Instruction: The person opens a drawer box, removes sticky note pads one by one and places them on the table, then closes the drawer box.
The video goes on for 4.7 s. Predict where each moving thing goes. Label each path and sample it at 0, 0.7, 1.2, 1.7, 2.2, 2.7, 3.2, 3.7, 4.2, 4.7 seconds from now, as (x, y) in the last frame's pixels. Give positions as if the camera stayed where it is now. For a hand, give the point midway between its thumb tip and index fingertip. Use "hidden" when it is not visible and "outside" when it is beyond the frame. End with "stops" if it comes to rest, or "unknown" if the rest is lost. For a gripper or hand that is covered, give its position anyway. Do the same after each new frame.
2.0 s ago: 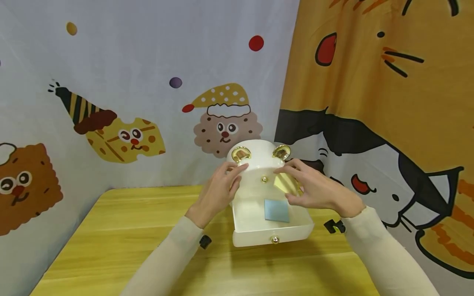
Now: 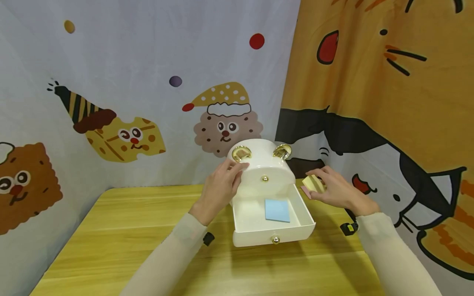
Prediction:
yellow sticky note pad: (313, 184) (315, 190) (318, 193) (318, 196) (319, 199) (319, 203) stops
right hand: (309, 185) (313, 191) (315, 194) (317, 196) (320, 202) stops

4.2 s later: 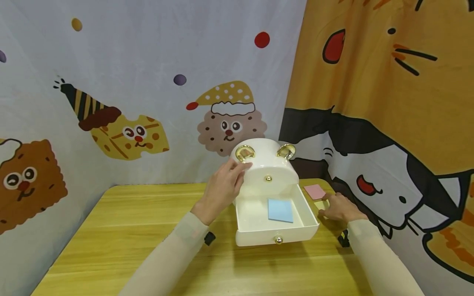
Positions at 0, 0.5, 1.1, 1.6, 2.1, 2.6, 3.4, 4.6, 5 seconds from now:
right hand: (325, 208) (324, 206) (320, 197) (318, 194) (319, 189) (314, 186) (298, 189) (279, 204) (277, 206)

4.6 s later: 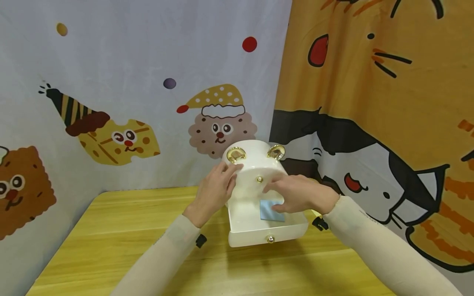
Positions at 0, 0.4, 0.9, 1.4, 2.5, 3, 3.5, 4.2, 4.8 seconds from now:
blue sticky note pad: (272, 210) (272, 210) (271, 210) (270, 211) (269, 212) (267, 212) (261, 209) (259, 208) (259, 204)
right hand: (270, 203) (268, 206) (266, 210) (266, 212) (268, 215) (266, 215) (261, 216) (258, 215) (255, 209)

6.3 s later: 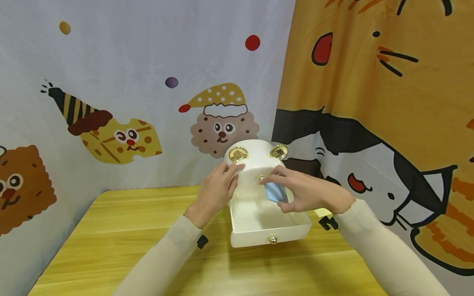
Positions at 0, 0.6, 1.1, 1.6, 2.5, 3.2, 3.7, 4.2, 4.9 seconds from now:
blue sticky note pad: (276, 193) (285, 191) (291, 189) (297, 189) (305, 192) (309, 193) (311, 194) (314, 196) (319, 201)
right hand: (270, 195) (280, 192) (286, 192) (294, 191) (301, 193) (306, 194) (308, 196) (310, 198) (315, 201)

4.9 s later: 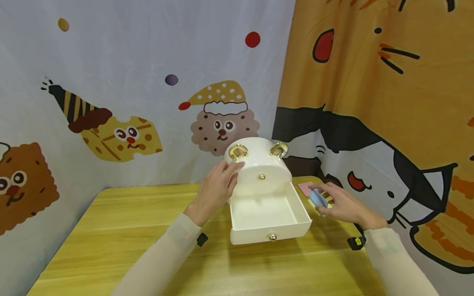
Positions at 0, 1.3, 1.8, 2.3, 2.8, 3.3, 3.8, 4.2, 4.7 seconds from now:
blue sticky note pad: (318, 199) (328, 209) (330, 217) (330, 220) (330, 220) (331, 221) (332, 222) (336, 224) (336, 224)
right hand: (314, 199) (325, 211) (328, 220) (329, 222) (329, 223) (330, 222) (329, 220) (325, 213) (320, 208)

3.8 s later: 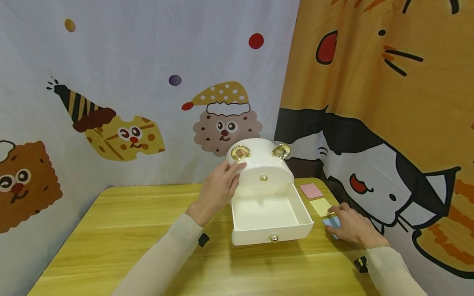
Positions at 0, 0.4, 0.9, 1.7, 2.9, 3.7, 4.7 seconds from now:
right hand: (331, 221) (326, 215) (321, 209) (316, 206) (292, 225) (278, 243) (274, 244)

